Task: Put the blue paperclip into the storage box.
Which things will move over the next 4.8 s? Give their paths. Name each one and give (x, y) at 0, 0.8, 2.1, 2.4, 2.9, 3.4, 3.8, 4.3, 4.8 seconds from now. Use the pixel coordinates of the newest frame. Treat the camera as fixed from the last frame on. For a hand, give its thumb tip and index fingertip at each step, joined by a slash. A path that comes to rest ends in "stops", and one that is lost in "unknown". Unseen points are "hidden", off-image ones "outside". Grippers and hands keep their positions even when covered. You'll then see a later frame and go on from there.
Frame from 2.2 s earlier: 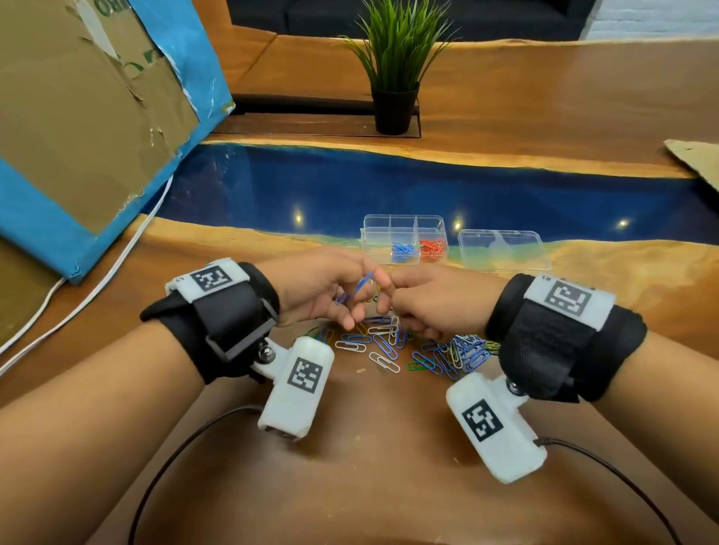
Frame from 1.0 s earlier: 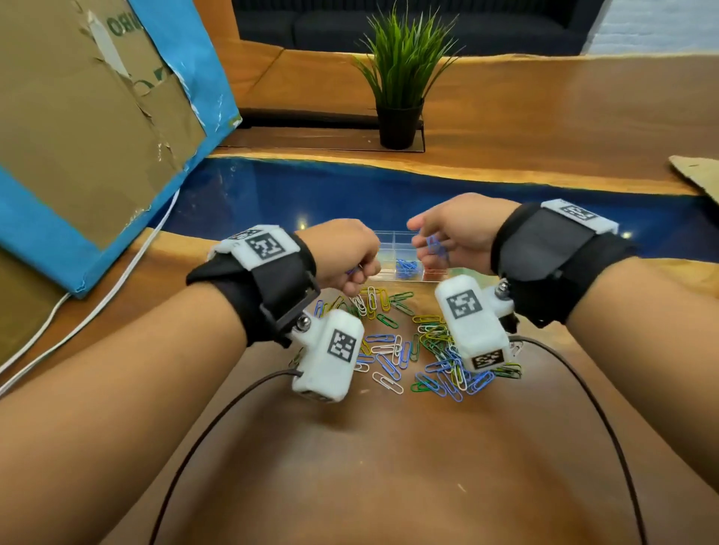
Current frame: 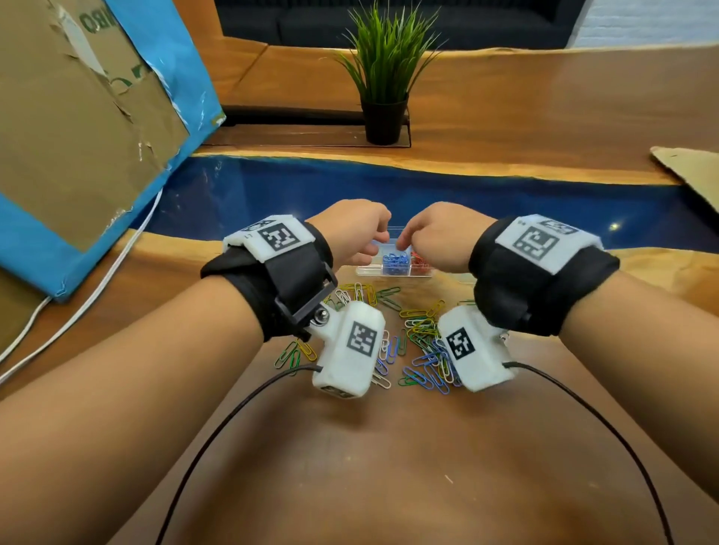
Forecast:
left hand: (381, 222)/(388, 217) (376, 331)/(372, 328) (339, 349)/(337, 345) (336, 343)/(336, 347) (356, 340)/(352, 335) (363, 339)/(381, 334) (379, 365)/(388, 362) (378, 350)/(381, 349) (377, 362)/(374, 366)
right hand: (413, 238)/(400, 243) (380, 349)/(391, 331) (391, 353)/(404, 360) (395, 370)/(407, 364) (405, 375)/(414, 371) (411, 366)/(416, 365) (417, 348)/(424, 356) (415, 345)/(429, 354) (413, 349)/(422, 352)

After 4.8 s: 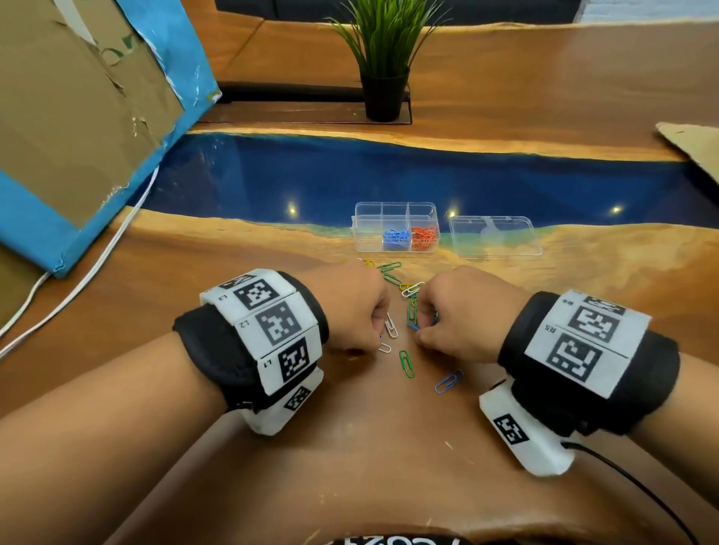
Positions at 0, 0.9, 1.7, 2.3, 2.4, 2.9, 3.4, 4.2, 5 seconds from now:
blue paperclips: hidden hidden hidden (344, 216) (347, 215) (367, 225) (366, 234) (366, 234) hidden
blue paperclips: hidden (473, 330) (452, 345) (404, 211) (399, 211) (378, 217) hidden hidden hidden
left hand: (378, 333)/(375, 338) (368, 323)/(367, 329) (342, 256)/(336, 243) (362, 196)/(370, 203) (367, 190)/(374, 202) (376, 190)/(382, 197) (362, 193)/(373, 188) (315, 252)/(314, 260) (279, 271)/(285, 266)
right hand: (413, 320)/(422, 324) (457, 325)/(444, 309) (427, 365)/(447, 365) (395, 199)/(376, 201) (386, 195)/(374, 198) (377, 203)/(367, 196) (384, 209)/(376, 220) (371, 216)/(382, 219) (308, 298)/(305, 294)

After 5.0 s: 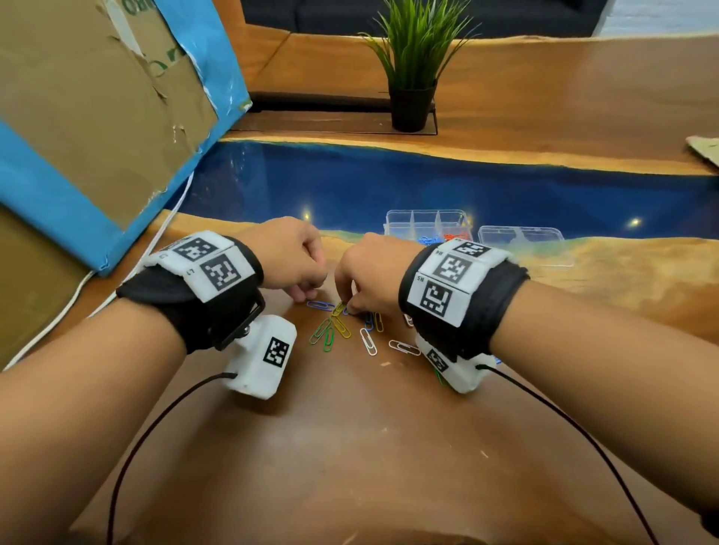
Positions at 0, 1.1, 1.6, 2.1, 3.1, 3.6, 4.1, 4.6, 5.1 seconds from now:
blue paperclips: hidden (310, 279) hidden hidden hidden hidden (376, 242) (385, 216) hidden
blue paperclips: hidden hidden hidden hidden hidden hidden (477, 245) (435, 219) hidden
left hand: (314, 276)/(320, 271) (321, 299)/(304, 294) (336, 275)/(345, 282) (377, 262)/(375, 272) (479, 328)/(473, 326) (458, 299)/(450, 301) (400, 232)/(408, 234) (411, 174)/(409, 200) (418, 164)/(419, 205)
right hand: (341, 303)/(338, 299) (363, 322)/(359, 306) (358, 314)/(352, 305) (399, 249)/(406, 267) (492, 350)/(502, 350) (497, 326)/(512, 332) (446, 225)/(423, 220) (410, 178)/(406, 204) (399, 178)/(400, 204)

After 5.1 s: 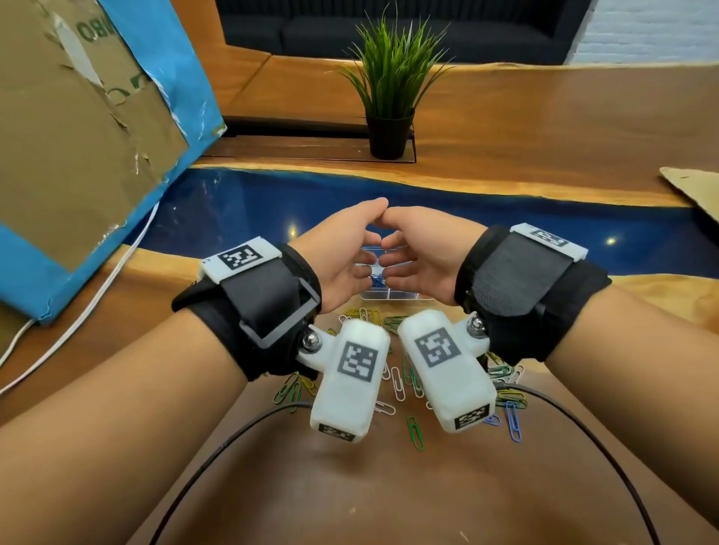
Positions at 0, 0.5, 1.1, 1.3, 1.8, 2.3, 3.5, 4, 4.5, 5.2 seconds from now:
blue paperclips: hidden hidden (519, 408) (515, 408) (496, 415) (477, 422) (479, 396) (479, 403) (540, 381) (540, 361)
left hand: (389, 206)/(393, 244) (384, 218)/(392, 240) (468, 384)/(469, 378) (450, 381)/(455, 370) (469, 383)/(463, 377) (454, 384)/(451, 373) (460, 387)/(445, 371) (457, 355)/(467, 344) (470, 343)/(456, 360) (461, 384)/(469, 386)
right hand: (370, 220)/(372, 245) (393, 233)/(387, 248) (509, 419)/(518, 404) (523, 407)/(506, 395) (506, 386)/(498, 411) (475, 414)/(480, 414) (491, 378)/(480, 381) (473, 400)/(488, 404) (532, 378)/(547, 372) (501, 328)/(526, 346)

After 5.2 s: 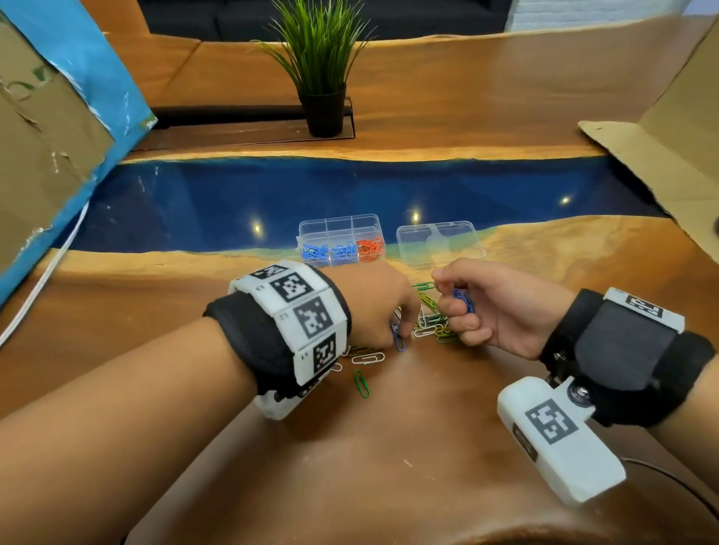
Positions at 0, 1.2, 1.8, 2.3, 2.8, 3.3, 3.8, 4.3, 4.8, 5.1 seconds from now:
blue paperclips: (463, 300) (394, 238) (341, 244) hidden hidden hidden hidden hidden hidden hidden
left hand: (401, 334)/(409, 335) (331, 231)/(343, 238) (314, 233)/(329, 228) (295, 245)/(321, 246) (299, 253)/(336, 238) (308, 258)/(331, 242) (293, 310)/(302, 292) (305, 307)/(310, 304) (288, 311)/(301, 293) (284, 310)/(280, 298)
right hand: (428, 276)/(449, 288) (371, 227)/(359, 226) (326, 213)/(333, 216) (354, 239)/(339, 249) (352, 247)/(334, 249) (361, 242)/(339, 243) (339, 272)/(339, 277) (342, 281)/(349, 278) (335, 289)/(352, 286) (343, 270)/(329, 276)

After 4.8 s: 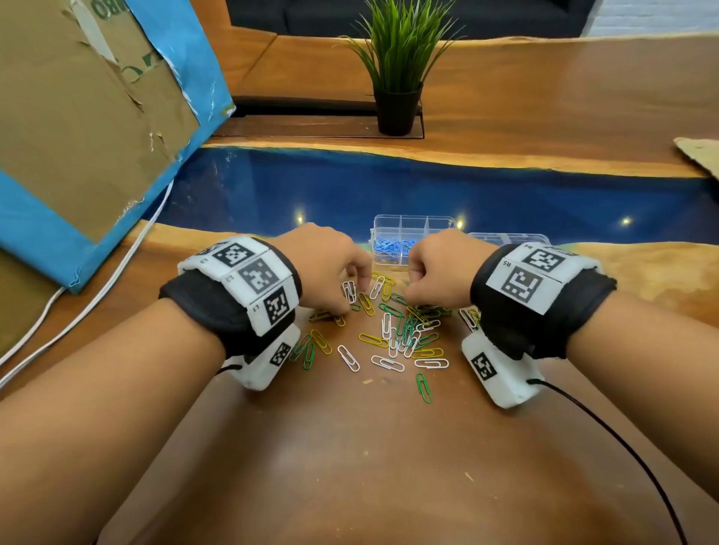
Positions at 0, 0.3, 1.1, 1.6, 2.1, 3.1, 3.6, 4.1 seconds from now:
green paperclips: hidden hidden hidden (405, 257) hidden hidden (435, 275) hidden
left hand: (354, 304)/(367, 289) (350, 303)/(347, 290) (341, 277)/(354, 276) (352, 304)/(339, 297) (346, 300)/(337, 294) (308, 258)/(295, 257) (319, 278)/(299, 278) (289, 297)/(301, 295)
right hand: (403, 288)/(418, 288) (412, 271)/(398, 275) (398, 289)/(406, 290) (411, 262)/(410, 250) (373, 304)/(391, 299) (384, 304)/(401, 305) (430, 269)/(429, 258) (406, 332)/(389, 328)

